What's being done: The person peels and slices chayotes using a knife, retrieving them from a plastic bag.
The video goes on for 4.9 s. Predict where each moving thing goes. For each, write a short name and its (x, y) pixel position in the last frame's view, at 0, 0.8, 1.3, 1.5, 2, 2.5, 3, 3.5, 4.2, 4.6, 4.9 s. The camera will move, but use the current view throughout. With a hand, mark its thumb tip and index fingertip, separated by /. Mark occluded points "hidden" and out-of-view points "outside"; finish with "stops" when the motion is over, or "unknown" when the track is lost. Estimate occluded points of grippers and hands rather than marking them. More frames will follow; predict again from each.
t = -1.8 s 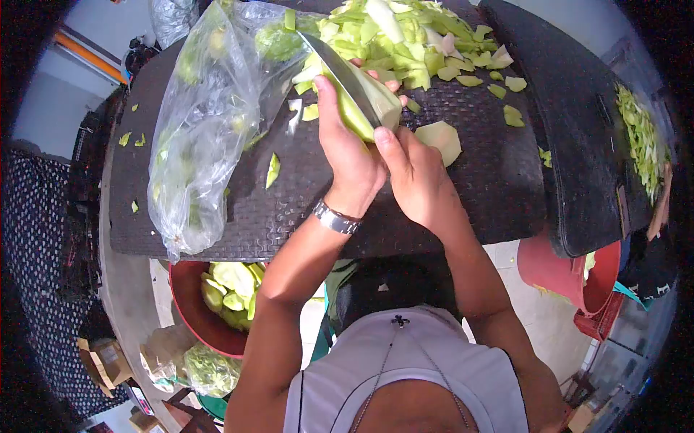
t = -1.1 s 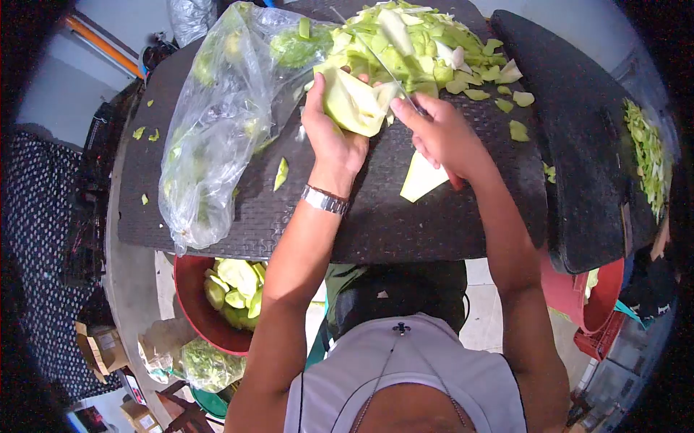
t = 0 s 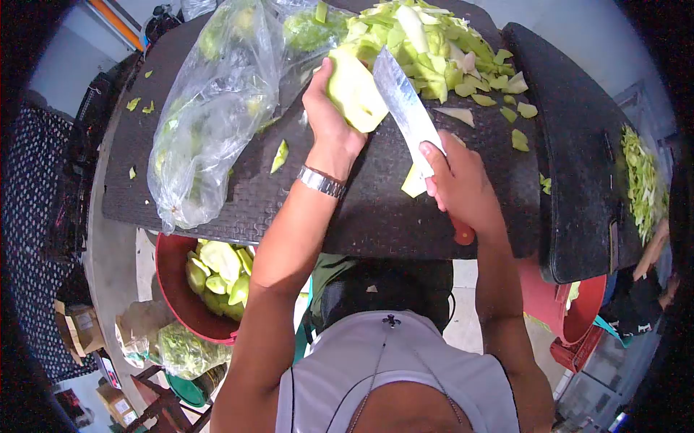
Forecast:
knife with red handle: (425, 146) (420, 134) (411, 155) (406, 149) (426, 101) (380, 162) (382, 166) (387, 154) (434, 83) (407, 80) (418, 89)
peeled chayote half: (356, 92) (394, 115) (384, 102) (370, 98) (365, 91) (361, 99) (368, 109) (395, 140) (382, 89) (393, 113) (390, 106)
left hand: (325, 60)/(354, 57) (385, 78)/(404, 79) (351, 62)/(395, 68) (339, 61)/(385, 62) (318, 65)/(373, 58) (292, 88)/(361, 67) (306, 97)/(368, 80) (345, 123)/(388, 106) (370, 60)/(389, 63) (384, 72)/(405, 79) (382, 69)/(405, 75)
right hand: (425, 149)/(429, 154) (420, 129)/(412, 146) (411, 144)/(403, 161) (412, 140)/(405, 156) (422, 118)/(415, 118) (379, 189)/(408, 184) (379, 190)/(406, 191) (393, 168)/(402, 150) (403, 97)/(426, 89) (401, 107)/(425, 103) (395, 120)/(424, 118)

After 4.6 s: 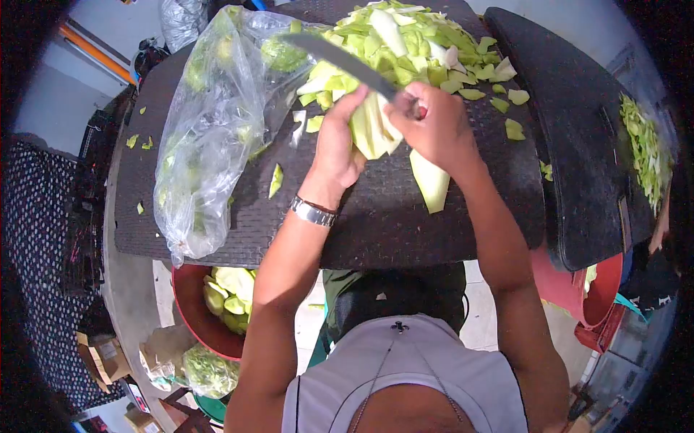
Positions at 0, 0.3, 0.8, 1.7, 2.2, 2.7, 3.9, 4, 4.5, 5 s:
knife with red handle: (385, 89) (397, 97) (390, 92) (441, 101) (424, 118) (422, 191) (408, 180) (406, 178) (390, 187) (414, 163)
peeled chayote half: (374, 126) (371, 119) (371, 128) (373, 121) (343, 107) (341, 112) (370, 129) (367, 129) (353, 125) (352, 117)
left hand: (359, 87)/(382, 88) (355, 83)/(381, 85) (347, 90)/(375, 89) (360, 82)/(384, 92) (314, 79)/(355, 76) (316, 81)/(345, 77) (351, 93)/(376, 89) (350, 94)/(376, 90) (325, 89)/(371, 90) (311, 88)/(353, 81)
right hand: (382, 118)/(406, 109) (377, 133)/(408, 124) (391, 118)/(415, 113) (434, 98)/(424, 120) (426, 117)/(428, 118) (427, 199)/(423, 175) (410, 186)/(408, 161) (407, 178)/(402, 163) (389, 186)/(387, 198) (416, 159)/(401, 177)

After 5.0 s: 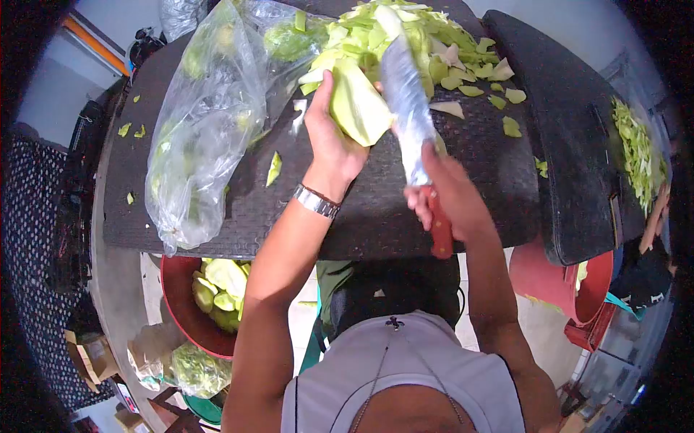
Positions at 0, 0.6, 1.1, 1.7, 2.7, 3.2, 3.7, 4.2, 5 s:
knife with red handle: (419, 152) (382, 166) (374, 151) (422, 127) (409, 165) (405, 161) (406, 162) (399, 165) (375, 163)
peeled chayote half: (358, 104) (349, 100) (352, 102) (350, 103) (378, 119) (376, 122) (368, 115) (376, 121) (359, 109)
left hand: (319, 73)/(361, 69) (305, 79)/(346, 65) (308, 89)/(339, 75) (318, 75)/(353, 66) (362, 80)/(385, 78) (369, 86)/(381, 84) (352, 76)/(376, 77) (375, 91)/(385, 87) (314, 82)/(359, 73)
right hand: (422, 147)/(405, 166) (398, 201)/(397, 164) (392, 183)/(390, 157) (420, 149)/(424, 142) (406, 168)/(401, 186) (409, 146)/(397, 171) (400, 165)/(403, 178) (401, 151)/(390, 178) (399, 199)/(392, 168)

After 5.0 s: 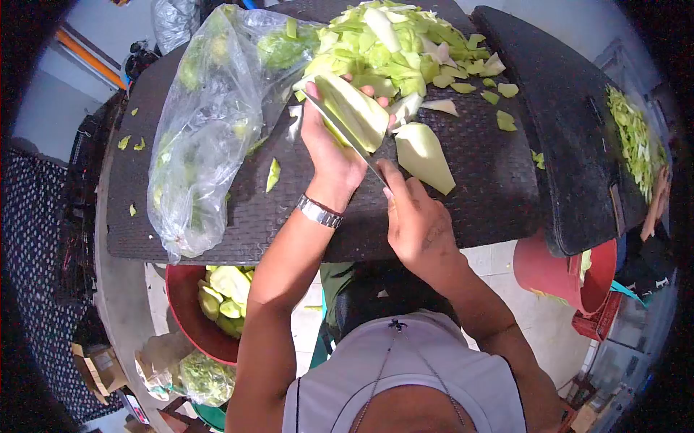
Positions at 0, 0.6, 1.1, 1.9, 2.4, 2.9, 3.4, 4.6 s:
knife with red handle: (371, 165) (379, 148) (412, 133) (414, 100) (400, 105) (372, 72) (379, 78) (450, 75)
peeled chayote half: (352, 113) (358, 118) (340, 110) (350, 113) (355, 111) (366, 122) (361, 123) (173, 299)
left hand: (307, 89)/(351, 78) (317, 88)/(355, 86) (299, 80)/(335, 74) (310, 80)/(350, 83) (318, 81)/(352, 81) (339, 80)/(368, 83) (335, 81)/(365, 88) (181, 296)/(163, 298)
right hand: (396, 198)/(388, 169) (394, 174)/(394, 150) (409, 143)/(402, 145) (412, 128)/(418, 120) (391, 117)/(409, 113) (375, 103)/(389, 94) (373, 111)/(372, 107) (442, 87)/(452, 88)

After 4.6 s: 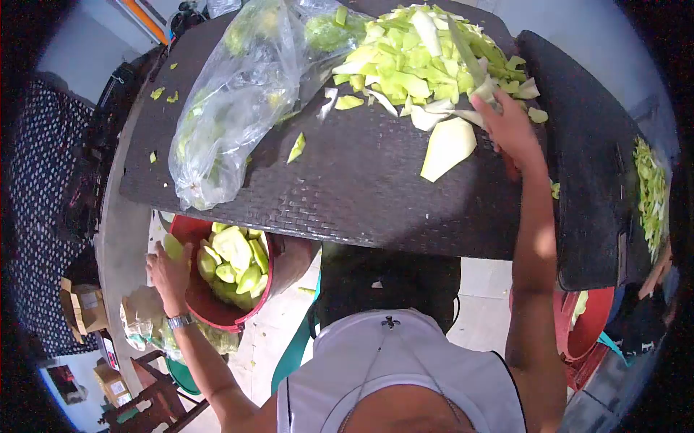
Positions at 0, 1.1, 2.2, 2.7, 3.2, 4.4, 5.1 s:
knife with red handle: (481, 87) (500, 89) (496, 86) (492, 84) (456, 128) (452, 130) (407, 138)
peeled chayote half: (448, 148) (485, 133) (437, 108) (413, 67) (415, 75) (429, 101) (393, 79)
left hand: (182, 246)/(164, 245) (478, 147)/(471, 128) (443, 105)/(440, 113) (360, 42)/(409, 49) (378, 54)/(412, 55) (397, 76)/(435, 88) (353, 64)/(402, 67)
right hand: (472, 96)/(482, 100) (489, 101)/(506, 107) (495, 97)/(512, 106) (490, 96)/(507, 111) (464, 134)/(453, 138) (456, 126)/(441, 130) (410, 157)/(430, 168)

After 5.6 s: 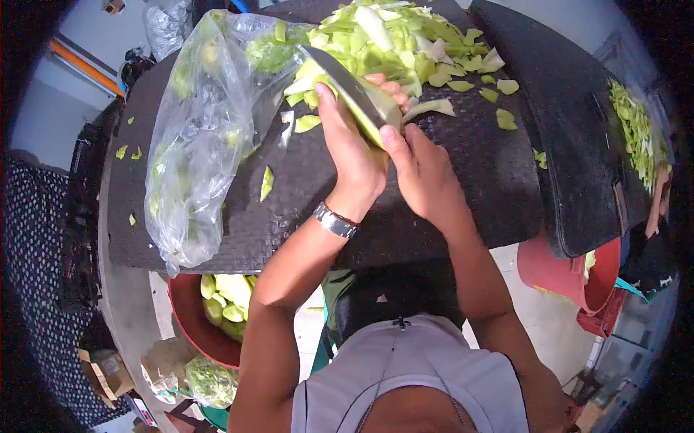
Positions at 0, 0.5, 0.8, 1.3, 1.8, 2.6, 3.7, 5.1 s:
knife with red handle: (374, 121) (434, 81) (403, 84) (414, 80) (412, 78) (398, 90) (410, 96) (337, 38)
peeled chayote half: (369, 106) (344, 85) (347, 95) (229, 314) hidden hidden hidden hidden
clear plastic bag of chayotes: (202, 139) (202, 139) (202, 139) (202, 139) (191, 130) (187, 138) (165, 162) (165, 162)
whole green chayote: hidden hidden hidden hidden hidden hidden (247, 71) (265, 172)
pile of chayote peels: (388, 48) (388, 48) (388, 48) (388, 48) (388, 48) (388, 48) (388, 48) (376, 68)
left hand: (323, 86)/(378, 79) (307, 65)/(349, 58) (346, 76)/(365, 70) (232, 326)/(220, 310) (234, 155)/(225, 151) (175, 145)/(163, 137) (207, 78)/(221, 64) (215, 169)/(274, 136)
right hand: (383, 130)/(400, 150) (451, 52)/(416, 102) (415, 80)/(404, 120) (421, 76)/(409, 114) (416, 80)/(408, 115) (405, 93)/(405, 128) (413, 87)/(399, 129) (342, 52)/(398, 50)

